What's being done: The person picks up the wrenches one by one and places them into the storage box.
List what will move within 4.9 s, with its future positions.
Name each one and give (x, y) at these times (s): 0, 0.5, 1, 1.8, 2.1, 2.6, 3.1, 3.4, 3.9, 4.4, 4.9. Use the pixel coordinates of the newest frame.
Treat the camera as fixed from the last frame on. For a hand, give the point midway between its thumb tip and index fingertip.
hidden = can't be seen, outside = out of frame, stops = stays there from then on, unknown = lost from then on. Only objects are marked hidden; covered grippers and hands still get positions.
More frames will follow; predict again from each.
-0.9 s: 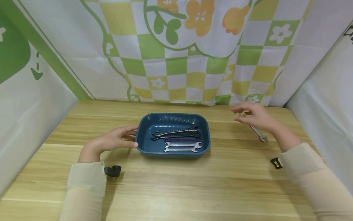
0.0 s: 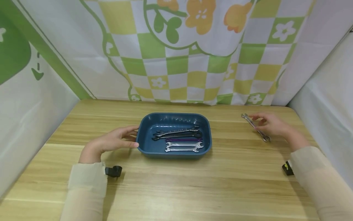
silver open-end wrench: (256, 128) (256, 128) (254, 128) (252, 129) (253, 130) (253, 131) (251, 131) (250, 130) (243, 127) (225, 121) (197, 115)
right hand: (244, 122) (244, 124) (245, 127) (244, 131) (245, 131) (245, 132) (244, 132) (243, 132) (236, 128) (218, 122) (192, 117)

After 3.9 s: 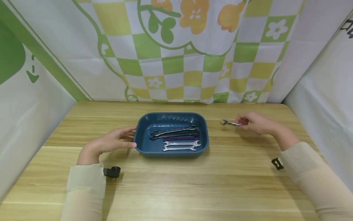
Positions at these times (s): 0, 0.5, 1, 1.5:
silver open-end wrench: (239, 125) (221, 120) (193, 114) hidden
right hand: (232, 126) (215, 120) (189, 116) unknown

